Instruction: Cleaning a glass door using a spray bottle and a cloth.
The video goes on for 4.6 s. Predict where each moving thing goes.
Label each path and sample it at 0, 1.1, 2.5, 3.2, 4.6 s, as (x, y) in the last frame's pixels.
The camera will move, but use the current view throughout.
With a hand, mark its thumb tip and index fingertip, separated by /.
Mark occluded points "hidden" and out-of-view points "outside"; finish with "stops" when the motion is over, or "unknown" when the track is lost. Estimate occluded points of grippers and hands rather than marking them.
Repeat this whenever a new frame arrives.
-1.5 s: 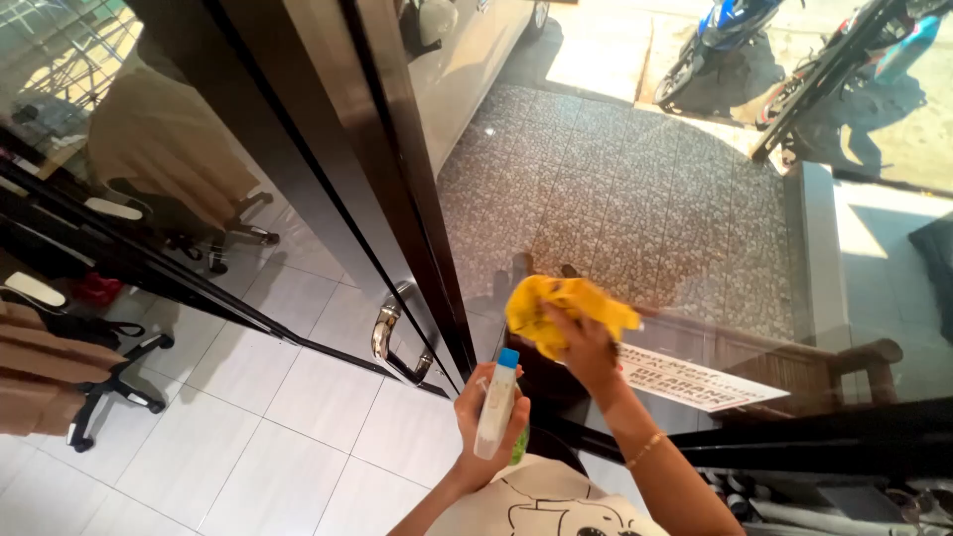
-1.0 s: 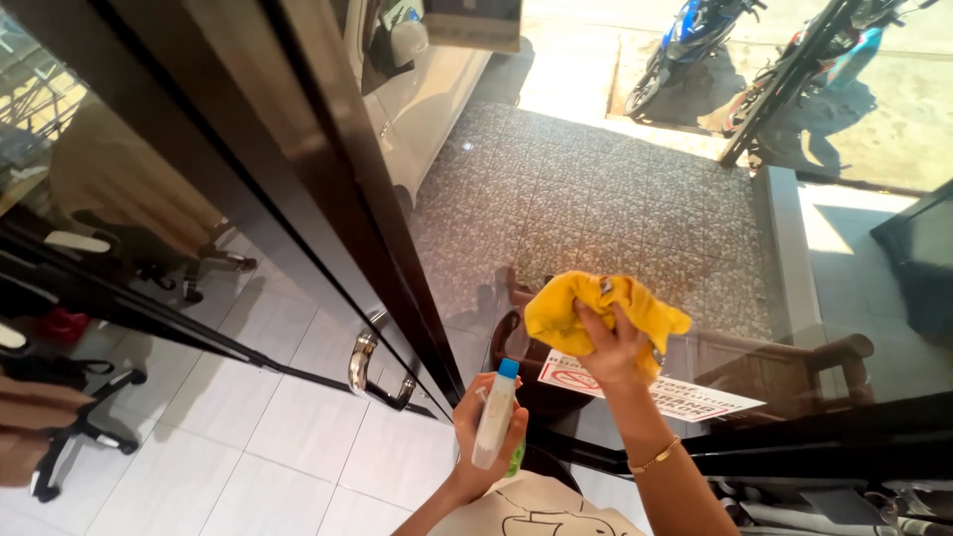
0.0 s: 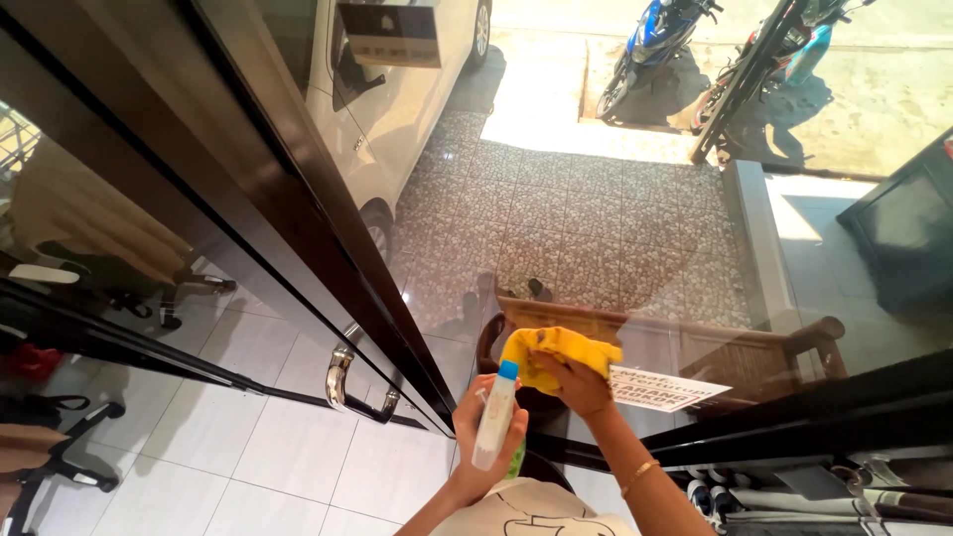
spray bottle with blue nozzle: (496, 420) (518, 419) (543, 413) (565, 416) (582, 411)
yellow cloth: (560, 356) (597, 374) (636, 382) (706, 355) (734, 372)
left hand: (520, 412)/(515, 387) (544, 413)/(539, 385) (567, 410)/(558, 382) (587, 415)/(583, 384) (605, 414)/(601, 382)
right hand: (544, 373)/(536, 351) (570, 374)/(572, 367) (608, 372)/(628, 379) (640, 361)/(699, 340) (719, 350)/(786, 380)

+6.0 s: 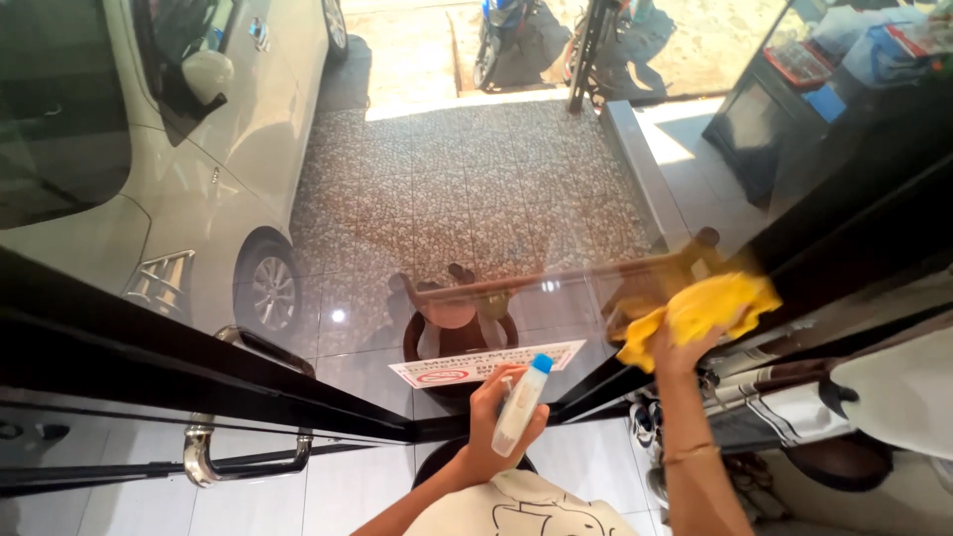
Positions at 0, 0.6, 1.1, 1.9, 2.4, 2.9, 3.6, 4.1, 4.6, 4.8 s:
spray bottle with blue nozzle: (520, 409) (529, 410) (517, 418) (497, 424) (504, 423) (484, 425) (484, 420) (487, 420) (471, 423) (469, 424)
yellow cloth: (700, 316) (723, 305) (681, 319) (630, 318) (705, 318) (669, 302) (650, 335) (684, 316) (607, 316) (616, 326)
left hand: (543, 407)/(532, 382) (554, 411)/(544, 380) (539, 417)/(531, 389) (518, 424)/(510, 394) (525, 424)/(517, 395) (507, 422)/(502, 392) (507, 416)/(497, 388) (508, 419)/(500, 396) (492, 420)/(486, 394) (492, 421)/(484, 395)
right hand: (669, 310)/(736, 307) (683, 293)/(753, 298) (648, 306)/(695, 293) (600, 305)/(655, 291) (674, 304)/(687, 293) (652, 296)/(709, 307) (644, 323)/(674, 312) (675, 305)/(713, 302) (599, 303)/(644, 296) (593, 315)/(621, 301)

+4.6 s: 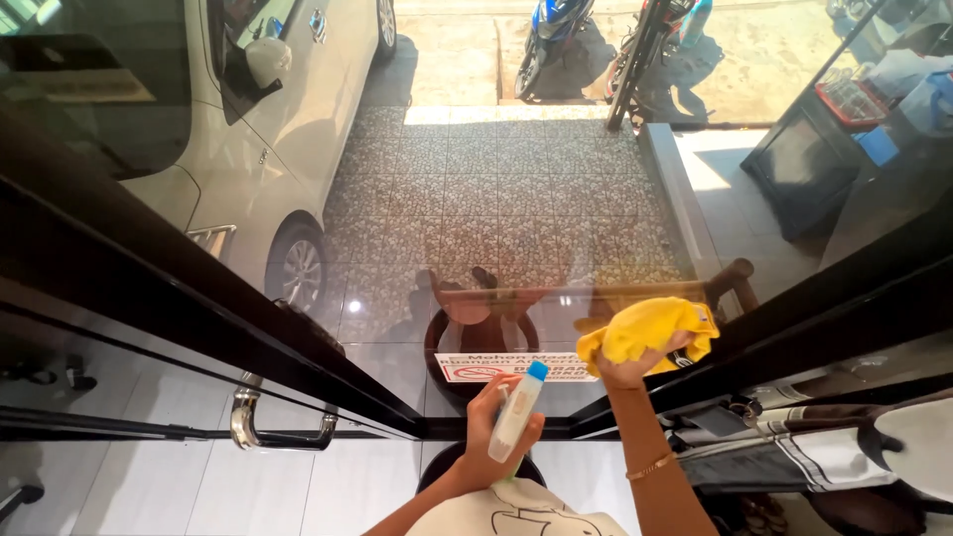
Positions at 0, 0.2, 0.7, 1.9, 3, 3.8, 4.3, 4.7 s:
spray bottle with blue nozzle: (515, 415) (514, 416) (522, 423) (527, 419) (496, 420) (477, 424) (457, 437) (412, 449)
yellow cloth: (649, 332) (657, 344) (740, 363) (672, 363) (608, 344) (570, 372) (569, 347) (522, 330)
left hand: (537, 415)/(533, 389) (537, 416)/(532, 389) (545, 425)/(538, 400) (551, 418)/(546, 389) (518, 419)/(510, 390) (501, 417)/(488, 388) (482, 427)/(470, 401) (436, 434)/(424, 411)
right hand: (642, 317)/(691, 316) (633, 330)/(665, 319) (708, 346)/(734, 336) (655, 348)/(677, 337) (565, 336)/(625, 344) (544, 367)/(549, 360) (539, 358)/(547, 341) (486, 335)/(512, 316)

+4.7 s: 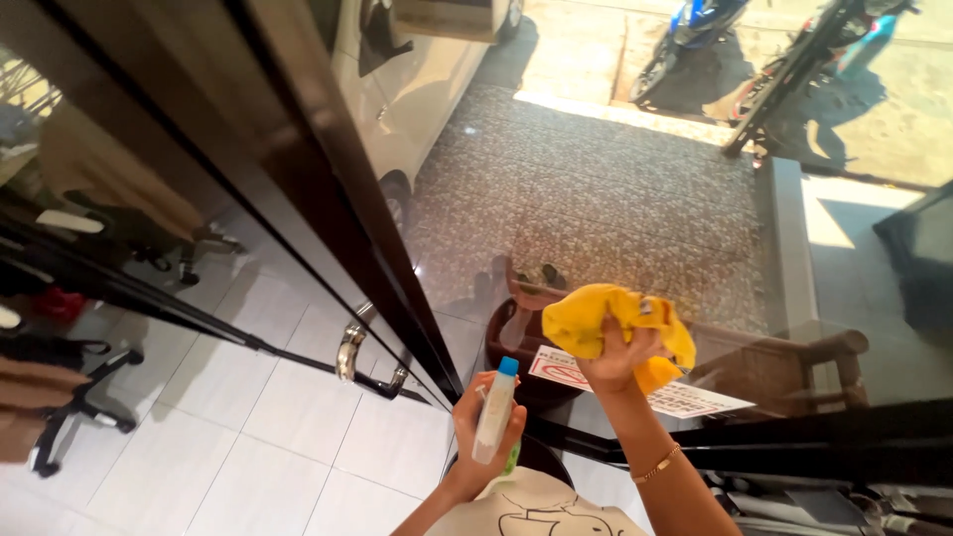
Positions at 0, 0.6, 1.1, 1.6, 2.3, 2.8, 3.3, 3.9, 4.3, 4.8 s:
spray bottle with blue nozzle: (494, 414) (488, 411) (477, 406) (492, 412) (461, 404) (464, 397) (456, 394) (431, 405) stops
yellow cloth: (618, 329) (589, 332) (573, 310) (566, 346) (560, 265) (493, 262) (483, 313) (441, 280) (447, 317) (576, 271)
left hand: (521, 407)/(512, 382) (514, 403)/(505, 377) (502, 398)/(494, 374) (516, 405)/(506, 380) (481, 394)/(472, 374) (483, 383)/(473, 366) (471, 383)/(463, 364) (450, 389)/(438, 373) stops
right hand: (576, 325)/(612, 313) (567, 349)/(580, 319) (543, 316)/(556, 298) (552, 352)/(535, 332) (521, 264)/(542, 244) (462, 271)/(463, 251) (482, 330)/(465, 311) (411, 279)/(422, 249) (437, 330)/(434, 313) (545, 292)/(607, 267)

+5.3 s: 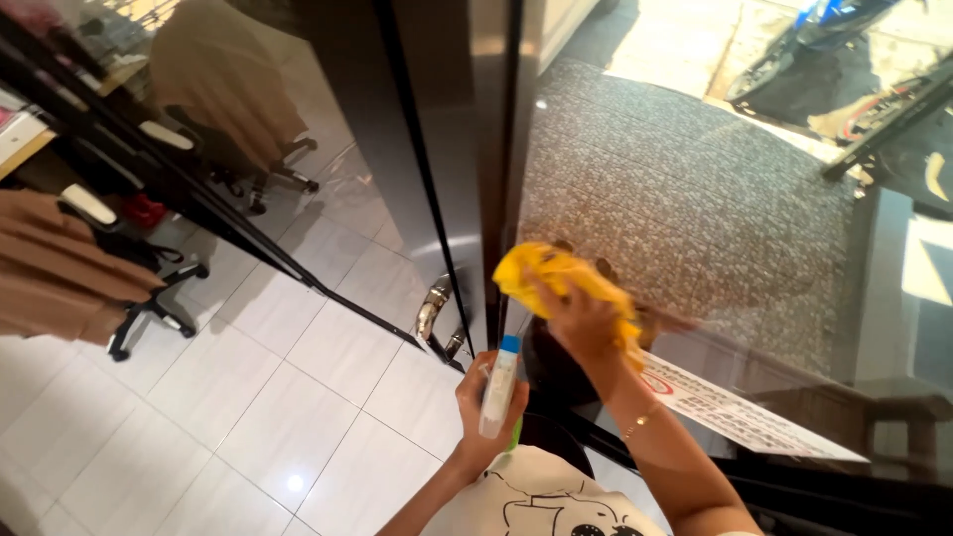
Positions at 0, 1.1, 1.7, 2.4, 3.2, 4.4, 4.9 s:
spray bottle with blue nozzle: (499, 392) (600, 414) (642, 414) (661, 425) (707, 429) (743, 453) (754, 470)
yellow cloth: (569, 295) (672, 363) (685, 372) (796, 413) (871, 440) outside outside
left hand: (521, 383)/(514, 364) (628, 415)/(622, 387) (669, 421)/(667, 391) (688, 433)/(687, 403) (733, 441)/(735, 409) (769, 467)/(775, 437) (779, 483)/(787, 454)
right hand: (555, 293)/(531, 271) (650, 353)/(659, 342) (668, 377)/(653, 360) (759, 394)/(804, 410) (805, 409)/(877, 428) (946, 463)/outside (912, 448)/outside

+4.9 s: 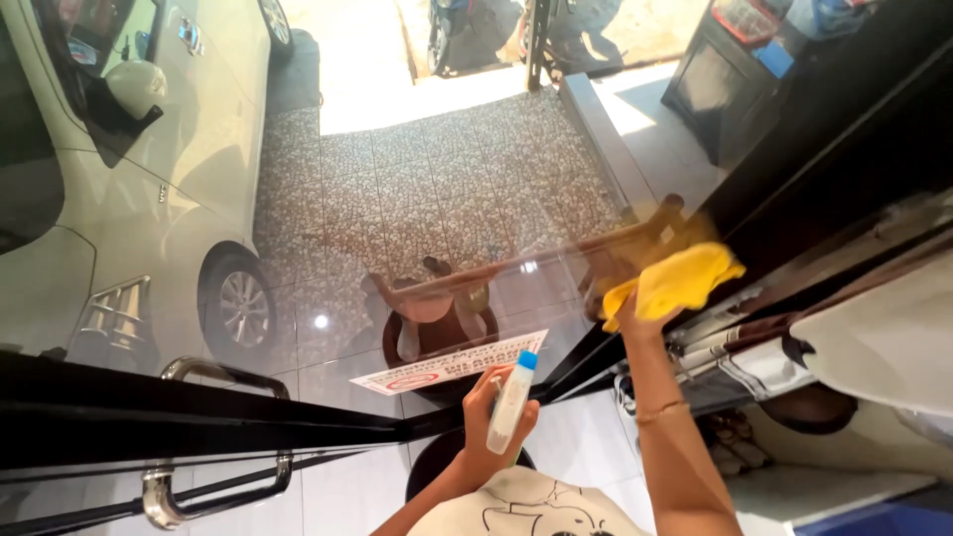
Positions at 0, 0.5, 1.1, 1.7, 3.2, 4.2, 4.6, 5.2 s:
spray bottle with blue nozzle: (511, 406) (508, 406) (504, 398) (503, 395) (487, 403) (463, 405) stops
yellow cloth: (675, 284) (636, 304) (712, 251) (660, 295) (650, 292) (654, 297) (651, 286) (590, 317)
left hand: (532, 402)/(523, 375) (531, 402)/(518, 375) (526, 394)/(513, 367) (526, 391)/(512, 364) (509, 399)/(497, 372) (485, 401)/(473, 372) stops
right hand: (639, 274)/(692, 277) (625, 301)/(663, 296) (684, 253)/(748, 263) (632, 292)/(662, 277) (628, 288)/(679, 295) (646, 288)/(670, 283) (649, 280)/(689, 286) (564, 304)/(614, 299)

